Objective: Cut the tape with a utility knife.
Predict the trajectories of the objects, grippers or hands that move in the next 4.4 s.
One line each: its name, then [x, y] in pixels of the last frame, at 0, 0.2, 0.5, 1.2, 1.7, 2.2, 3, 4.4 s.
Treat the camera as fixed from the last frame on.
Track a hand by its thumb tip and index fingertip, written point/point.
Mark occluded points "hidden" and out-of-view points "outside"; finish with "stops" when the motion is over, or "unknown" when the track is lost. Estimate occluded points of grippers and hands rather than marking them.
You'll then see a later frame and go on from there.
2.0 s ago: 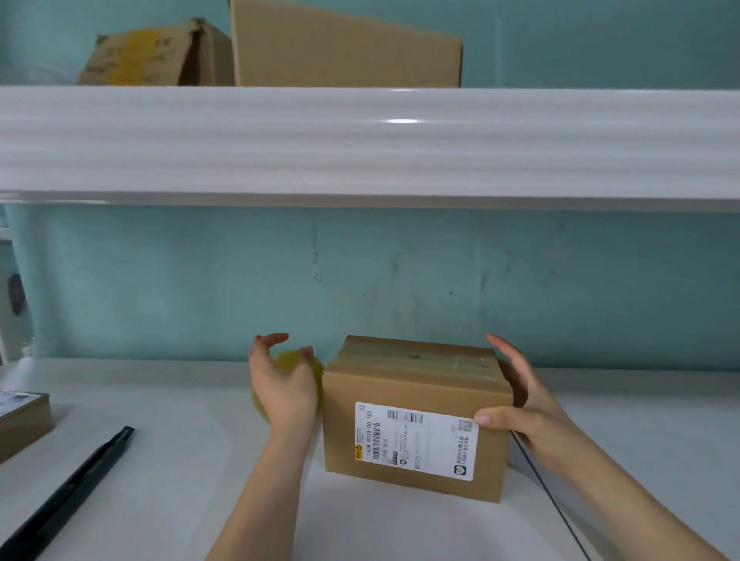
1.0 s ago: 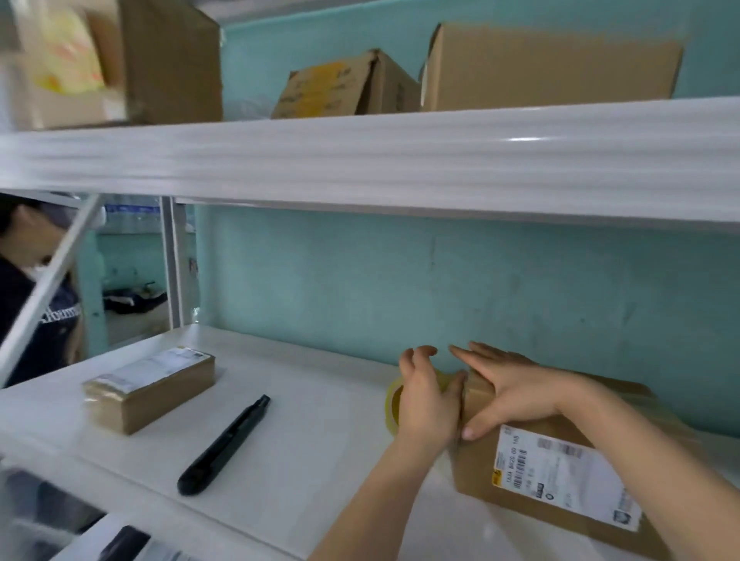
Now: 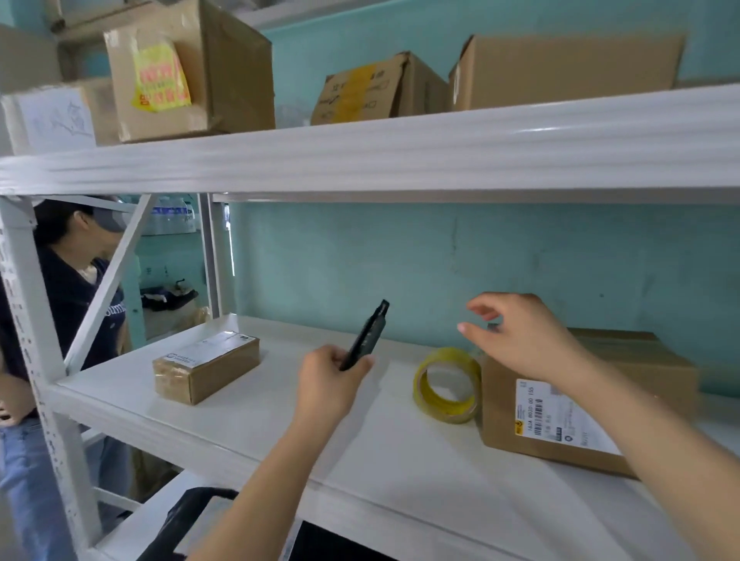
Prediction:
yellow packing tape roll: [447, 385] [447, 385] [447, 385] [451, 384] [430, 371] [419, 388] [403, 392] [392, 390]
black utility knife: [363, 341] [448, 308] [603, 330] [511, 325] [532, 353] [537, 347] [506, 350] [547, 334]
left hand: [371, 355]/[352, 374] [458, 327]/[440, 339] [615, 371]/[604, 355] [460, 380]/[467, 343] [403, 369]/[443, 355] [435, 370]/[470, 333] [443, 391]/[431, 390] [433, 357]/[431, 346]
right hand: [456, 325]/[464, 308] [518, 308]/[509, 318] [602, 305]/[591, 319] [487, 295]/[490, 304] [503, 327]/[510, 336] [500, 338]/[511, 354] [483, 345]/[483, 349] [512, 320]/[494, 306]

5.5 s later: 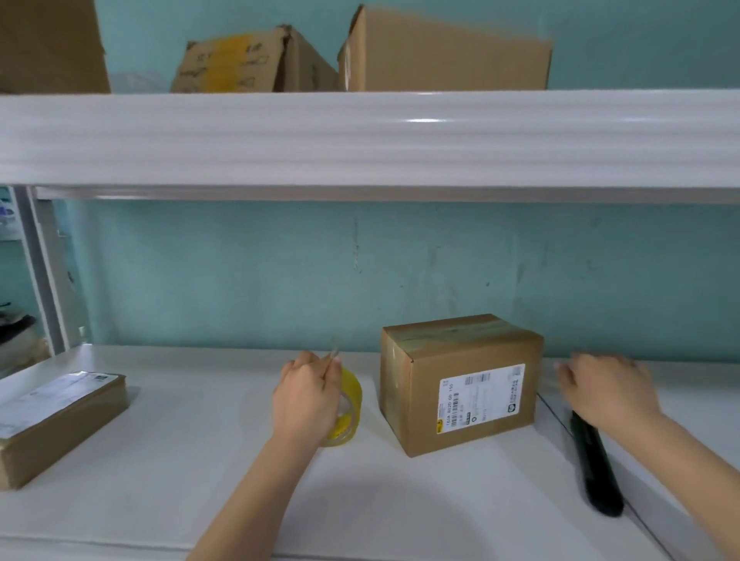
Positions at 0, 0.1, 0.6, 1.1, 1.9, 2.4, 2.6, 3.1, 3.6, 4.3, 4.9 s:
larger cardboard box with shipping label: [460, 384] [450, 377] [429, 370] [444, 364] [447, 367] [447, 367] [447, 367] [447, 367] [447, 367] [447, 369] [476, 385]
yellow packing tape roll: [336, 407] [337, 406] [332, 403] [326, 405] [352, 379] [362, 402] [356, 414] [361, 425] [328, 484] [301, 466] [301, 466]
left hand: [331, 355]/[331, 375] [332, 356]/[331, 376] [324, 355]/[323, 378] [329, 350]/[324, 382] [371, 369]/[361, 353] [397, 447]/[368, 402] [401, 418]/[394, 355] [404, 433]/[396, 376] [393, 450]/[356, 429] [447, 352]/[368, 296] [451, 300]/[447, 304]
right hand: [559, 357]/[577, 368] [499, 315]/[513, 326] [355, 329]/[376, 321] [392, 346]/[379, 300] [395, 376]/[390, 346] [415, 411]/[400, 379] [417, 406]/[401, 388] [411, 414]/[419, 417] [467, 398]/[473, 410] [507, 381]/[502, 377] [519, 335]/[473, 322]

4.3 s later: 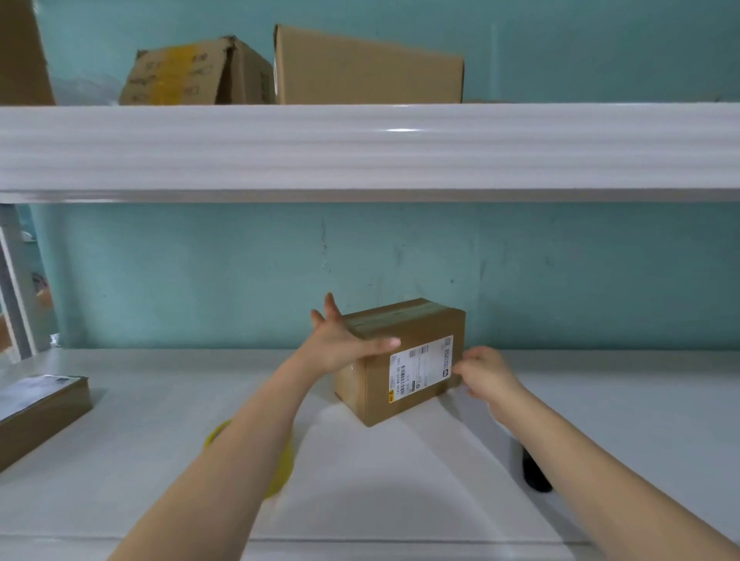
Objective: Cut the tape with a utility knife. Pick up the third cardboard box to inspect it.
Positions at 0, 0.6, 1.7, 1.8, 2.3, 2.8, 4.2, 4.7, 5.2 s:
larger cardboard box with shipping label: [399, 361] [412, 373] [413, 392] stops
left hand: [397, 345]/[327, 294] [391, 295]/[392, 298] [420, 291]/[414, 276] [482, 300]/[486, 287] outside outside outside outside outside
right hand: [459, 371]/[454, 368] [448, 326]/[417, 315] [506, 312]/[504, 327] [565, 312]/[563, 321] outside outside outside outside outside

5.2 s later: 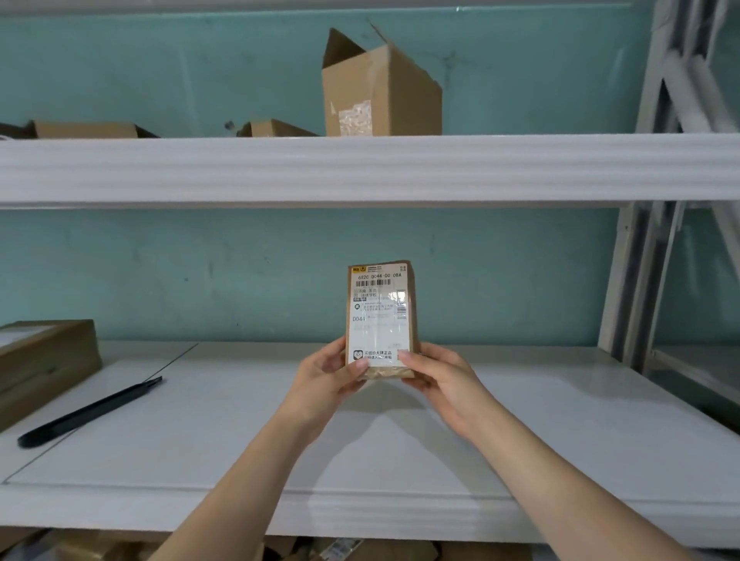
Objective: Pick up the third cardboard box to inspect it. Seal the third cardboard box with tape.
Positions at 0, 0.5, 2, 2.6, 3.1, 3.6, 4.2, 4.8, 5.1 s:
small flat cardboard box with label: [382, 319] [390, 331] [384, 328] [399, 408] stops
left hand: [371, 367]/[373, 338] [377, 379]/[377, 342] [387, 344]/[357, 331] [358, 384]/[340, 407] [309, 345]/[309, 338] [86, 347]/[97, 331] outside outside outside
right hand: [398, 358]/[390, 347] [406, 350]/[391, 332] [414, 357]/[418, 338] [432, 371]/[441, 394] [401, 328]/[397, 335] [205, 313]/[193, 315] outside outside outside

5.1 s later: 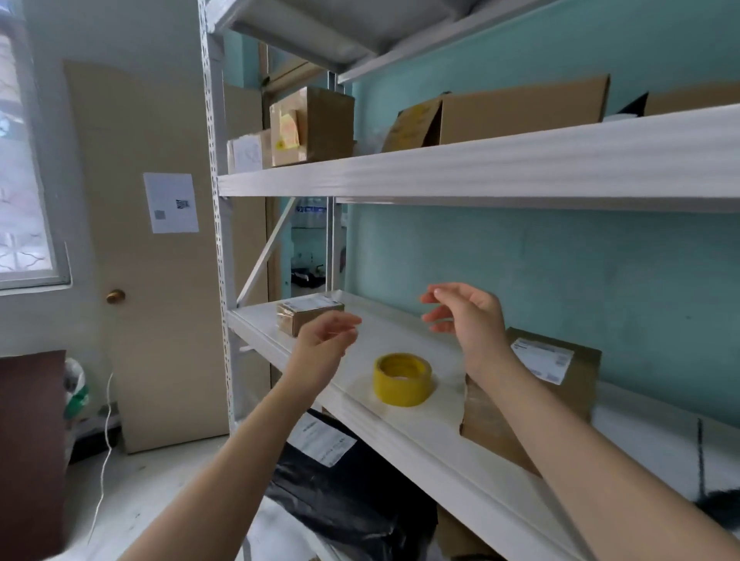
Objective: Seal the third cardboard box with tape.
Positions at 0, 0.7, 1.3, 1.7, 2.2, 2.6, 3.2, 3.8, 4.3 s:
yellow packing tape roll: [402, 379] [404, 361] [677, 381] hidden hidden hidden hidden hidden hidden
left hand: [353, 332]/[362, 323] [418, 389]/[394, 368] [681, 448]/[624, 393] unknown
right hand: [438, 291]/[428, 291] [480, 318]/[467, 322] outside unknown

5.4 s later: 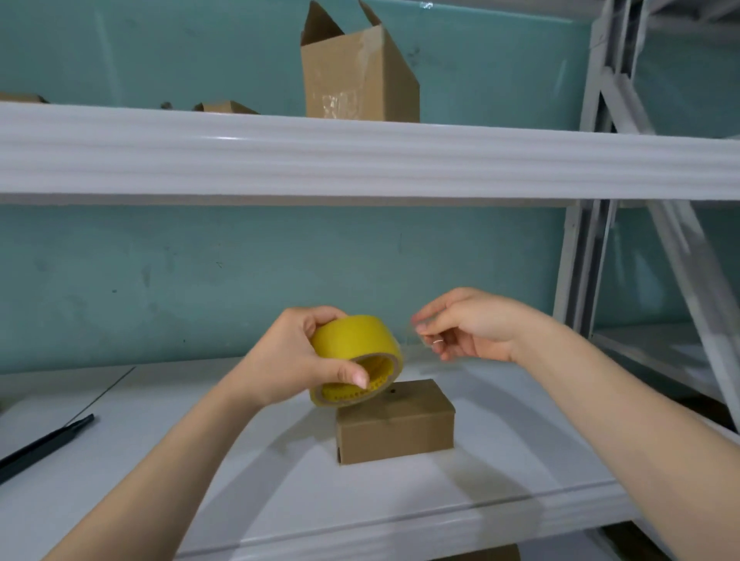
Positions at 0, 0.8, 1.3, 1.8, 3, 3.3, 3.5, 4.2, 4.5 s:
yellow packing tape roll: [355, 360] [291, 368] [286, 380] [266, 409] [271, 390] [271, 391] [271, 393] [285, 403] [305, 377]
small flat cardboard box with label: [395, 422] [395, 422] [395, 422] [395, 422] [395, 422] [395, 422] [395, 422] [379, 399] [384, 387]
left hand: [372, 387]/[362, 343] [295, 358]/[298, 369] [314, 324]/[293, 360] [311, 345]/[280, 379] [322, 376]/[328, 383] [322, 378]/[327, 381] [328, 378]/[332, 373] [317, 332]/[298, 363] [331, 317]/[303, 349]
right hand: [416, 337]/[407, 329] [377, 300]/[371, 319] [437, 325]/[433, 334] [448, 357]/[439, 366] [459, 377]/[441, 336] [370, 395]/[389, 364] [330, 439]/[345, 362] [330, 420]/[350, 313] [355, 394]/[371, 305]

